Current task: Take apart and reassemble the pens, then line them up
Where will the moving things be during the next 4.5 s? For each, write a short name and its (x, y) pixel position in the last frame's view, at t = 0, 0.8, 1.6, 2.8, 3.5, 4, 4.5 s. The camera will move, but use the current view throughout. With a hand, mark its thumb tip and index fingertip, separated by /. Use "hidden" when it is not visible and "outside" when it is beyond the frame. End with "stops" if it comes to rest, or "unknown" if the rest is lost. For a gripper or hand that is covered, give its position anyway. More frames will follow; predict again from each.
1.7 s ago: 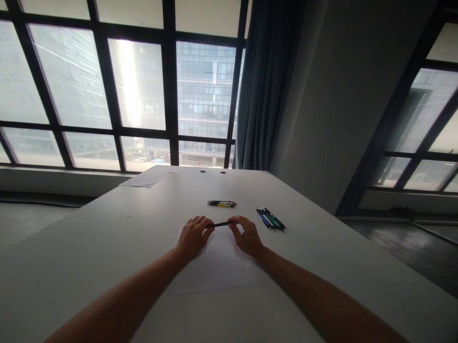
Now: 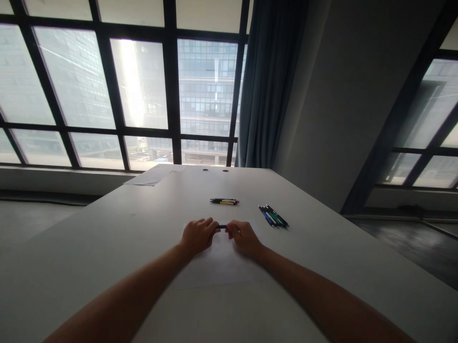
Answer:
black pen: (221, 227) (220, 225) (220, 225) (216, 225) (216, 226) (217, 225) (199, 223)
right hand: (228, 222)/(228, 236) (227, 224)/(226, 228) (227, 226)/(226, 223) (243, 213)/(242, 212) (246, 221)/(243, 220) (228, 226)/(226, 224) (230, 225)/(229, 227)

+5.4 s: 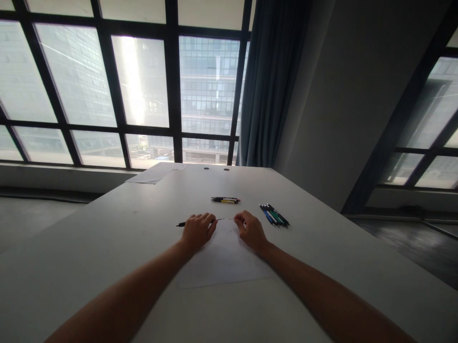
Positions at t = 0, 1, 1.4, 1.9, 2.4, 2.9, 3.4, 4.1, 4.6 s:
black pen: (193, 223) (198, 223) (198, 223) (200, 224) (197, 224) (194, 223) (193, 224) (222, 224) (224, 218)
thin pen refill: (220, 219) (220, 224) (221, 224) (222, 225) (227, 222) (226, 221) (236, 219) stops
left hand: (216, 221)/(213, 222) (220, 227)/(218, 225) (220, 227)/(217, 226) (221, 227)/(224, 222) (218, 225)/(219, 225) (216, 223)/(216, 224) (211, 223)/(214, 219) (213, 229)/(228, 223) (217, 228)/(219, 229)
right hand: (236, 220)/(235, 222) (243, 220)/(243, 220) (244, 221)/(244, 221) (225, 228)/(224, 227) (238, 220)/(237, 223) (236, 220)/(236, 223) (245, 222)/(245, 224) (229, 226)/(227, 224) (233, 224)/(235, 227)

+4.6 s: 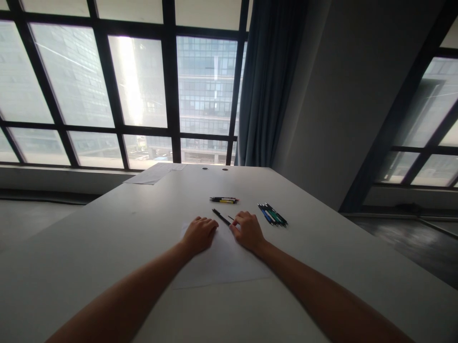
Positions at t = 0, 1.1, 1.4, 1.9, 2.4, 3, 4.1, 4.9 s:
black pen: (223, 218) (218, 224) (216, 221) (211, 216) (214, 215) (217, 222) stops
thin pen refill: (232, 218) (235, 220) (235, 213) (231, 215) (222, 213) (225, 220) hidden hidden
left hand: (215, 228)/(218, 228) (218, 226)/(219, 223) (214, 222)/(216, 221) (208, 218)/(210, 217) (211, 219)/(215, 215) (214, 223)/(218, 221) stops
right hand: (232, 224)/(234, 226) (240, 220)/(241, 222) (243, 216)/(241, 218) (242, 214)/(239, 218) (239, 216)/(238, 214) (241, 219)/(241, 221) (229, 220)/(228, 223) (245, 218)/(243, 220)

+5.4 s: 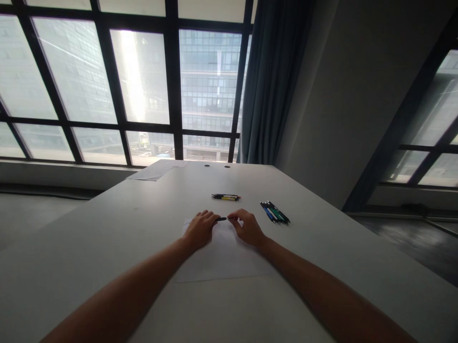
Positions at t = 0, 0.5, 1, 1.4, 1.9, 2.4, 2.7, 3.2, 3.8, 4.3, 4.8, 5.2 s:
black pen: (220, 219) (220, 220) (221, 221) (222, 221) (223, 221) (224, 221) (227, 213) (240, 219) (239, 224) (238, 224) (249, 214) (253, 216)
left hand: (216, 222)/(222, 219) (216, 223)/(223, 220) (217, 224)/(223, 221) (218, 224)/(223, 222) (217, 224)/(224, 221) (219, 223)/(225, 219) (218, 219)/(219, 216) (213, 217)/(212, 223) stops
right hand: (231, 220)/(227, 219) (231, 220)/(227, 220) (227, 220)/(227, 221) (227, 221)/(228, 222) (229, 221)/(229, 223) (230, 219)/(231, 225) (234, 216)/(230, 211) (225, 229)/(234, 226) (221, 240)/(235, 234) (220, 241)/(233, 232) (240, 205)/(240, 210) (237, 217)/(237, 219)

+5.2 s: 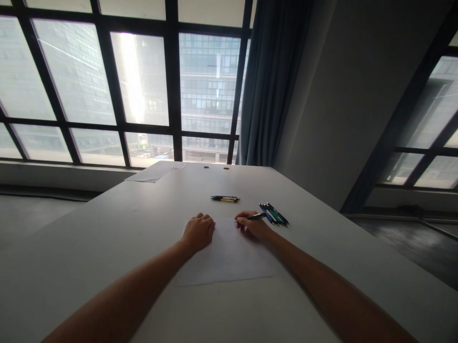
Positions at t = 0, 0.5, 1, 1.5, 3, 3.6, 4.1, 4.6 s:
black pen: (252, 218) (252, 216) (235, 218) (235, 220) (285, 216) stops
clear pen with black grip: (225, 197) (225, 197) (225, 197) (225, 197) (225, 197) (227, 193) (222, 216) (223, 213)
left hand: (214, 223)/(213, 228) (214, 223)/(213, 228) (227, 235)/(231, 221) (228, 240)/(237, 232) (217, 226)/(219, 229) (216, 225)/(219, 229) (212, 211)/(211, 209) (214, 217)/(214, 217)
right hand: (237, 219)/(237, 221) (238, 224)/(240, 228) (238, 217)/(236, 203) (237, 213)/(232, 205) (243, 200)/(241, 199) (238, 197)/(238, 198) (231, 218)/(229, 219) (236, 209)/(235, 209)

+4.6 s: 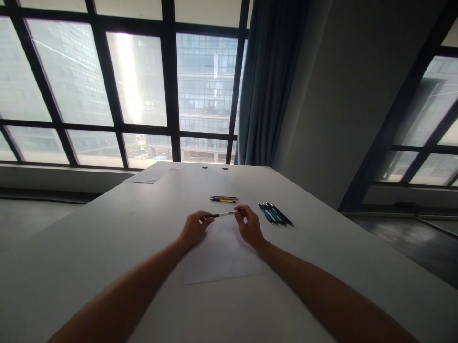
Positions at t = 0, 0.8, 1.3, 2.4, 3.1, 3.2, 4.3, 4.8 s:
clear pen with black grip: (223, 214) (231, 215) (228, 213) (214, 213) (221, 223) stops
left hand: (213, 218)/(214, 218) (217, 226)/(218, 224) (212, 219)/(213, 213) (210, 220)/(216, 211) (219, 226)/(221, 224) stops
right hand: (235, 209)/(234, 210) (248, 197)/(235, 211) (246, 199)/(231, 209) (233, 225)/(233, 221) (225, 220)/(225, 227) (224, 221)/(225, 230) (225, 222)/(225, 226) (226, 223)/(225, 224)

